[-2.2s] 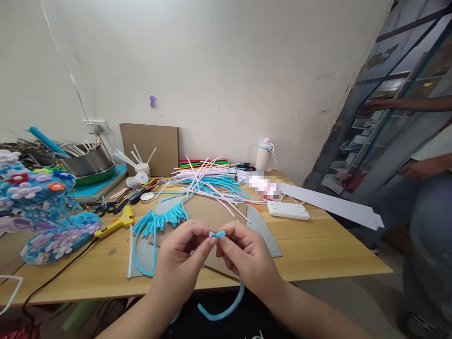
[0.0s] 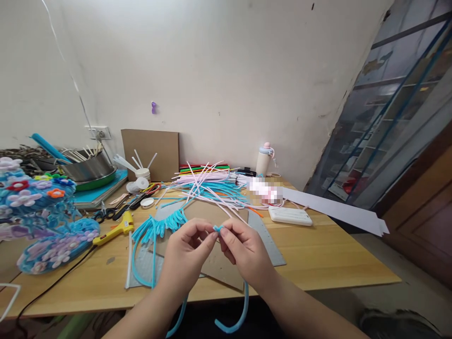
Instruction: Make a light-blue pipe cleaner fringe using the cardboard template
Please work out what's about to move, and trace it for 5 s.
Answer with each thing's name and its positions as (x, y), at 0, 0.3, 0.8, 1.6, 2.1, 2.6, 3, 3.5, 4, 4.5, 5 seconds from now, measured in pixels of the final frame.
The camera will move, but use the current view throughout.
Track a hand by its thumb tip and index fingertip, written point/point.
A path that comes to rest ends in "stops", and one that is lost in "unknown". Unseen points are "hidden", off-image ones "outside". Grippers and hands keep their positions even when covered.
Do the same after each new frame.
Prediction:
light-blue pipe cleaner: (246, 299) (246, 302) (241, 306) (251, 312) (257, 317) (213, 304) (243, 327) (271, 244) (241, 323) (272, 254) outside
left hand: (217, 233)/(216, 234) (211, 248)/(220, 243) (204, 257)/(212, 257) (205, 261)/(207, 262) (206, 276)/(211, 269) (203, 302)/(204, 309) (201, 301)/(203, 314) (208, 329)/(208, 330) (206, 311)/(211, 318) (208, 328)/(209, 333) (203, 315)/(204, 322)
right hand: (222, 229)/(222, 244) (218, 232)/(225, 246) (212, 245)/(214, 253) (211, 260)/(217, 266) (219, 264)/(220, 275) (220, 309)/(232, 318) (225, 309)/(220, 313) (228, 336)/outside (229, 312)/(225, 310) (232, 330)/outside (228, 317)/(223, 321)

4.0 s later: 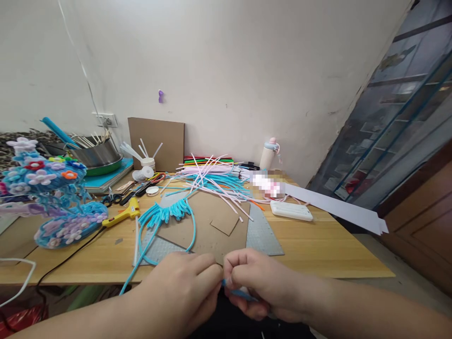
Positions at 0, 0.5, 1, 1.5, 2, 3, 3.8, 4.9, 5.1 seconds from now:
light-blue pipe cleaner: (244, 296) (274, 239) (273, 313) (269, 246) (226, 233) (152, 208) (145, 239) (148, 275) (149, 275)
light-blue pipe cleaner: hidden hidden hidden hidden hidden hidden (275, 176) (251, 293) (250, 293)
left hand: (211, 284)/(216, 291) (212, 299)/(214, 303) (208, 288)/(209, 294) (209, 292)/(212, 297) (211, 279)/(211, 278) (112, 182)/(136, 181) (143, 177)/(151, 178) (215, 230)/(213, 227) (214, 234)/(215, 232)
right hand: (232, 286)/(229, 284) (234, 302)/(243, 311) (231, 290)/(227, 294) (233, 292)/(240, 300) (230, 253)/(214, 245) (217, 190)/(217, 187) (281, 145)/(269, 144) (219, 231)/(216, 239) (221, 231)/(221, 237)

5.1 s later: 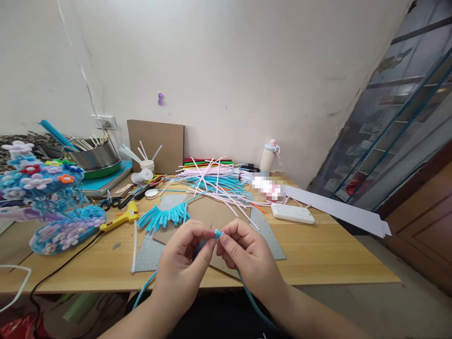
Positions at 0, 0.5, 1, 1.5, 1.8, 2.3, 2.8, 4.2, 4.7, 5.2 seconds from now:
light-blue pipe cleaner: (147, 286) (174, 325) (198, 248) (177, 328) (195, 257) (175, 290) (145, 338) outside (181, 323) (199, 275)
light-blue pipe cleaner: (254, 305) (262, 309) (257, 309) (254, 308) (248, 305) (250, 308) (267, 307) (266, 315) (273, 322) (264, 316)
left hand: (215, 241)/(216, 239) (215, 236)/(210, 238) (213, 242)/(211, 242) (214, 239)/(209, 239) (212, 245)/(213, 245) (206, 254)/(222, 247) (205, 257)/(231, 247) (209, 275)/(218, 274) (217, 261)/(214, 267) (219, 271)/(230, 267)
right hand: (222, 238)/(222, 244) (217, 243)/(213, 246) (218, 238)/(215, 247) (218, 241)/(214, 248) (219, 238)/(217, 251) (219, 239)/(220, 250) (219, 261)/(222, 261) (215, 278)/(218, 277) (217, 272)/(222, 273) (226, 271)/(227, 267)

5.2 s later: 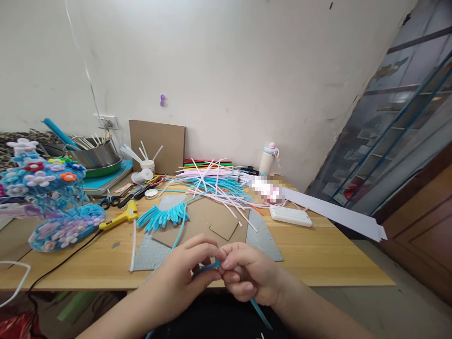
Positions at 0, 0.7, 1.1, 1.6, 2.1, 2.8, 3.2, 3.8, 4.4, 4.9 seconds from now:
light-blue pipe cleaner: (198, 273) hidden hidden hidden hidden hidden (182, 325) (165, 332) hidden hidden
light-blue pipe cleaner: (260, 314) (260, 318) (260, 319) (230, 285) (253, 316) (246, 311) (224, 305) (283, 275) (267, 316) (226, 285)
left hand: (217, 269)/(229, 265) (209, 270)/(222, 264) (208, 268)/(220, 261) (215, 275)/(219, 270) (210, 281)/(210, 289) (210, 300)/(220, 304) (217, 310)/(217, 316) (211, 297)/(211, 303) (215, 288)/(218, 295) (220, 286)/(213, 295)
right hand: (224, 269)/(225, 266) (225, 267)/(220, 282) (230, 267)/(229, 280) (230, 273)/(223, 285) (220, 285)/(229, 284) (228, 303)/(228, 302) (233, 311)/(237, 323) (229, 298)/(232, 302) (228, 290)/(229, 290) (231, 289)/(237, 300)

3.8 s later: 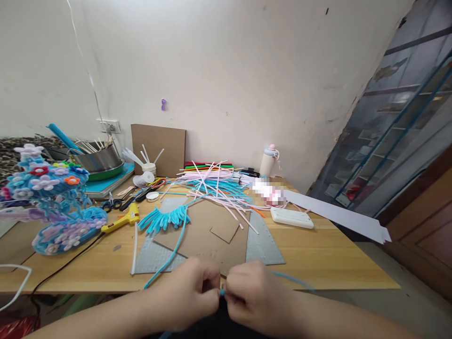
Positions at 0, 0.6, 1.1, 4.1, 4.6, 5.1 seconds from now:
light-blue pipe cleaner fringe: (165, 219) (165, 219) (165, 219) (177, 216) (174, 219) (172, 220)
light-blue pipe cleaner: (166, 334) hidden hidden (267, 216) (255, 216) (240, 215)
light-blue pipe cleaner: (284, 277) (268, 318) (227, 287) (310, 239) (308, 236) (304, 232)
left hand: (212, 299)/(212, 305) (216, 290)/(218, 297) (220, 288)/(214, 297) (185, 205)/(183, 206) (185, 206)/(178, 211) (184, 208)/(183, 210)
right hand: (230, 300)/(233, 305) (229, 292)/(230, 292) (232, 291)/(238, 302) (304, 245)/(297, 239) unknown

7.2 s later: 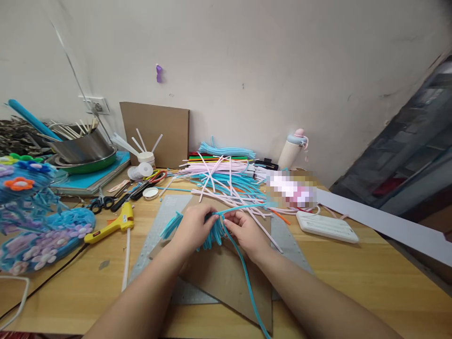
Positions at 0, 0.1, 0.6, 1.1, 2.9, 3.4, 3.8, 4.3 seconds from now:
light-blue pipe cleaner fringe: (203, 234) (205, 234) (206, 236) (205, 239) (198, 238) (197, 238) (198, 238) (197, 242)

